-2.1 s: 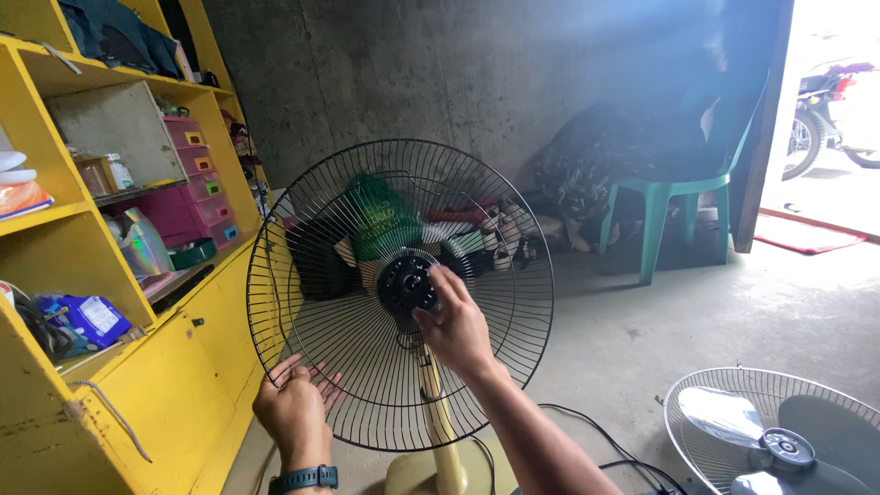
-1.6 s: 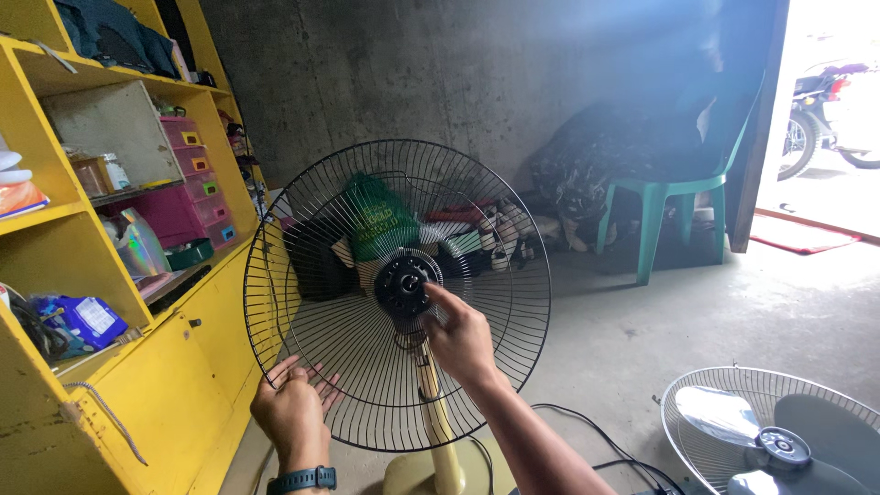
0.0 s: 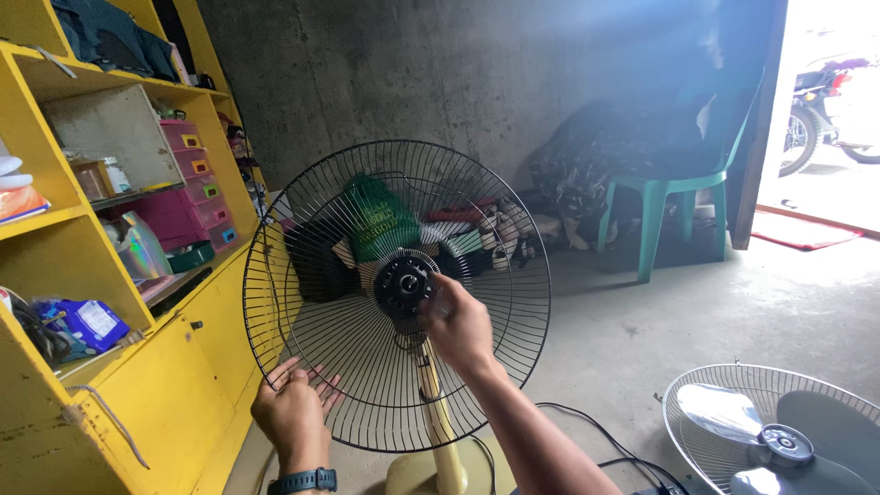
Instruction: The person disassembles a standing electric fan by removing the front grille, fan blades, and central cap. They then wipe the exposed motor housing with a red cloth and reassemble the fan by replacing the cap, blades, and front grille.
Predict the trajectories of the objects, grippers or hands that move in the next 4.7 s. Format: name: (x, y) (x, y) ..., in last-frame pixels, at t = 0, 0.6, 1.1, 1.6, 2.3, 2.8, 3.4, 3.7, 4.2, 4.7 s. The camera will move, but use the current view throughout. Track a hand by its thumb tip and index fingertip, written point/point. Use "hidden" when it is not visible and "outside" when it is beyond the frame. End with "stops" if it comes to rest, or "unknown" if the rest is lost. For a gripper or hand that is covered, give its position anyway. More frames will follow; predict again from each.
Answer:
right hand: (422, 308)/(430, 273) (433, 311)/(438, 269) (455, 358)/(440, 334) (417, 314)/(423, 266) (403, 311)/(433, 301) (397, 301)/(422, 275) (407, 308)/(416, 267) (393, 283)/(423, 274) (406, 304)/(420, 272) (418, 304)/(413, 262)

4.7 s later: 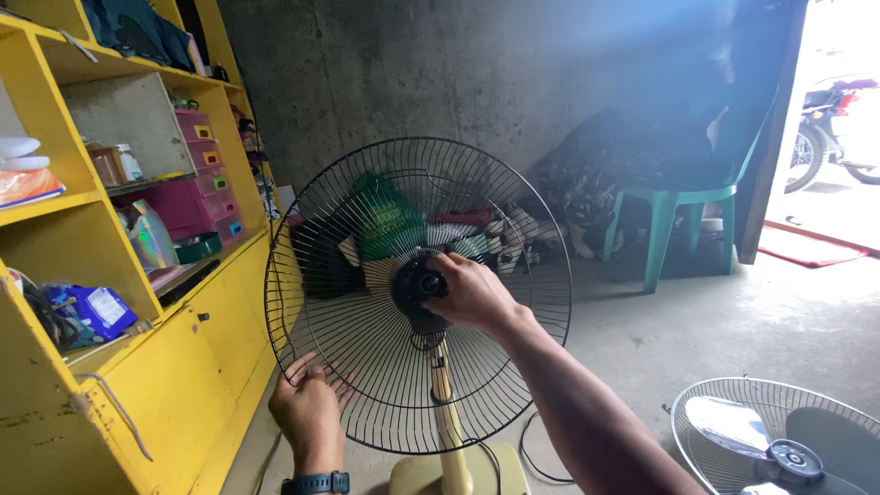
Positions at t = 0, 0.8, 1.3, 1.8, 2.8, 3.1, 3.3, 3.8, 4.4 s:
left hand: (312, 372)/(315, 356) (318, 374)/(318, 359) (318, 373)/(317, 356) (320, 374)/(318, 357) (319, 374)/(315, 357) (317, 375)/(316, 359) (329, 380)/(324, 374) (394, 415)/(391, 406) (391, 415)/(394, 412)
right hand: (428, 304)/(425, 260) (423, 304)/(432, 265) (410, 301)/(439, 265) (412, 296)/(431, 263) (412, 286)/(443, 294) (451, 330)/(458, 311) (450, 345)/(460, 318) (443, 348)/(455, 319) (443, 332)/(454, 312)

